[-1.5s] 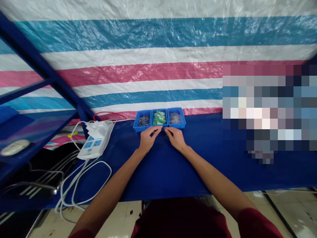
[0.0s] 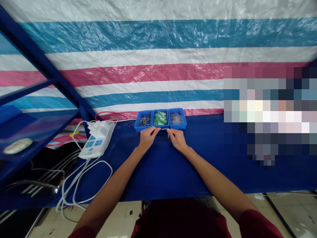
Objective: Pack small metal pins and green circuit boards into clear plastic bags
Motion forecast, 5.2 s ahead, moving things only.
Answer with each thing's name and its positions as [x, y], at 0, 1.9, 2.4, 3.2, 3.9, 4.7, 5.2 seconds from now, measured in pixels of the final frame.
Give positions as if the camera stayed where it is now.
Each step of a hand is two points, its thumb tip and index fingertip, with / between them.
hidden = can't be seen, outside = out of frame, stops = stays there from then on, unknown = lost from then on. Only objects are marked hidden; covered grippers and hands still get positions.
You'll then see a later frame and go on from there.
bunch of green circuit boards: [160, 118] hidden [164, 119] [163, 110] [157, 138] [159, 145] [154, 145]
bunch of clear plastic bags: [176, 118] [177, 121] [177, 121] [176, 119] [169, 134] [171, 148] [173, 146]
right hand: [167, 129]/[169, 139] [177, 125]/[174, 122] [177, 125]/[172, 121] [176, 115]/[174, 114] [168, 134]/[166, 128] [171, 138]/[170, 129] [179, 124]/[172, 121]

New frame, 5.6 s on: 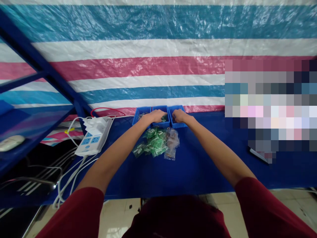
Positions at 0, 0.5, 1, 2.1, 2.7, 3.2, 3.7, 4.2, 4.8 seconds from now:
blue plastic bin: [142, 116] [142, 116] [142, 116] [142, 116] [142, 116] [143, 116] [144, 112] [161, 120] [163, 120]
bunch of green circuit boards: [153, 142] [153, 142] [153, 142] [157, 143] [158, 143] [143, 141] stops
small bunch of clear plastic bags: [175, 118] [174, 116] [174, 108] hidden hidden hidden hidden hidden hidden
heap of metal pins: [143, 118] [143, 118] [143, 118] [143, 118] [143, 118] [143, 118] [144, 112] [162, 122] [166, 127]
left hand: [159, 120]/[167, 116] [161, 119]/[166, 116] [160, 117]/[164, 117] [153, 154]/[154, 134] [154, 149]/[157, 134] [141, 127]/[144, 124] [144, 122]/[145, 119] [167, 142]/[171, 134] [174, 154]/[177, 142]
right hand: [177, 121]/[174, 120] [176, 114]/[171, 112] [173, 109]/[171, 106] [164, 156]/[165, 131] [163, 152]/[163, 131] [165, 146]/[164, 131] [169, 131]/[167, 122] [170, 118]/[167, 112] [169, 121]/[168, 110]

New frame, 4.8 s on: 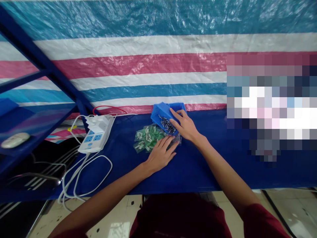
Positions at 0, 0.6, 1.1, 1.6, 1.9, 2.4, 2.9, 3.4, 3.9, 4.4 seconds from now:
blue plastic bin: [164, 118] [160, 120] [160, 120] [160, 121] [161, 119] [164, 117] [164, 112] [144, 108] [143, 115] [145, 115]
heap of metal pins: [167, 125] [162, 128] hidden hidden hidden hidden [169, 138] stops
left hand: [175, 152]/[178, 140] [175, 145]/[170, 131] [175, 146]/[171, 133] [175, 146]/[172, 134] [174, 146]/[172, 133] [174, 146]/[172, 132] [168, 138]/[170, 129] [141, 118]/[143, 117] [140, 123]/[144, 123] [141, 123]/[146, 123]
right hand: [170, 120]/[169, 109] [165, 128]/[163, 114] [165, 130]/[162, 117] [166, 131]/[161, 117] [167, 130]/[163, 116] [169, 128]/[165, 113] [175, 119]/[178, 104] [173, 120]/[170, 112] [178, 121]/[179, 118] [179, 122]/[180, 118]

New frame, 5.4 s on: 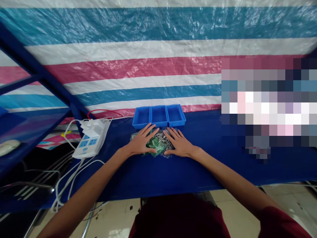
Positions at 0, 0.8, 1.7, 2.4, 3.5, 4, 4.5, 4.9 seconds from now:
heap of metal pins: [164, 139] [164, 138] [162, 135] [162, 136] [167, 135] [164, 136] [160, 135] [160, 134]
small metal pin: hidden hidden hidden [169, 157] [162, 187] hidden hidden hidden
left hand: [157, 153]/[159, 129] [151, 153]/[151, 134] [156, 147]/[155, 130] [154, 146]/[155, 130] [155, 145]/[157, 132] [157, 146]/[158, 132] [156, 150]/[157, 134] [158, 145]/[158, 130]
right hand: [164, 154]/[163, 132] [160, 159]/[159, 135] [159, 148]/[160, 129] [161, 149]/[160, 131] [163, 191]/[162, 183] [166, 135]/[167, 134] [162, 146]/[162, 131] [161, 147]/[161, 131]

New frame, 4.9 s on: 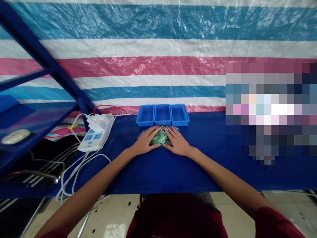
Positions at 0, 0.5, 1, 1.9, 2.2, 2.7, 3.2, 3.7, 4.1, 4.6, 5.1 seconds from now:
single clear plastic bag: hidden hidden hidden [164, 120] [162, 124] [162, 127] [162, 128] [161, 130] [163, 123] [167, 125] [178, 115]
left hand: [160, 144]/[160, 128] [156, 137]/[160, 127] [158, 123]/[160, 121] [159, 120]/[160, 121] [160, 124]/[158, 125] [160, 126]/[161, 127] [161, 128]/[160, 130] [159, 125]/[158, 133] [160, 126]/[158, 121] [153, 122]/[153, 127] [153, 126]/[154, 127]
right hand: [163, 145]/[164, 129] [165, 138]/[165, 128] [171, 127]/[170, 127] [166, 121]/[167, 118] [164, 124]/[163, 125] [165, 128]/[162, 127] [165, 128]/[163, 125] [165, 130]/[159, 128] [166, 128]/[163, 123] [169, 122]/[169, 127] [176, 120]/[174, 119]

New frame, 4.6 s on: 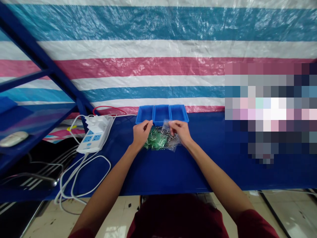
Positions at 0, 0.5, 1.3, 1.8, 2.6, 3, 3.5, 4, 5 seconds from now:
single clear plastic bag: [167, 125] [178, 116] stops
left hand: [152, 122]/[153, 127] [153, 127]/[154, 127] [154, 132]/[152, 132] [154, 133]/[152, 134] [154, 122]/[154, 123] [160, 122]/[158, 122] [160, 127]/[158, 128] [161, 129]/[160, 130] [159, 117]/[160, 118]
right hand: [169, 122]/[169, 127] [176, 121]/[174, 120] [169, 127]/[165, 128] [168, 128]/[165, 128] [163, 129]/[161, 129] [164, 128]/[163, 130] [164, 128]/[163, 131] [166, 127]/[163, 130] [172, 123]/[168, 126]

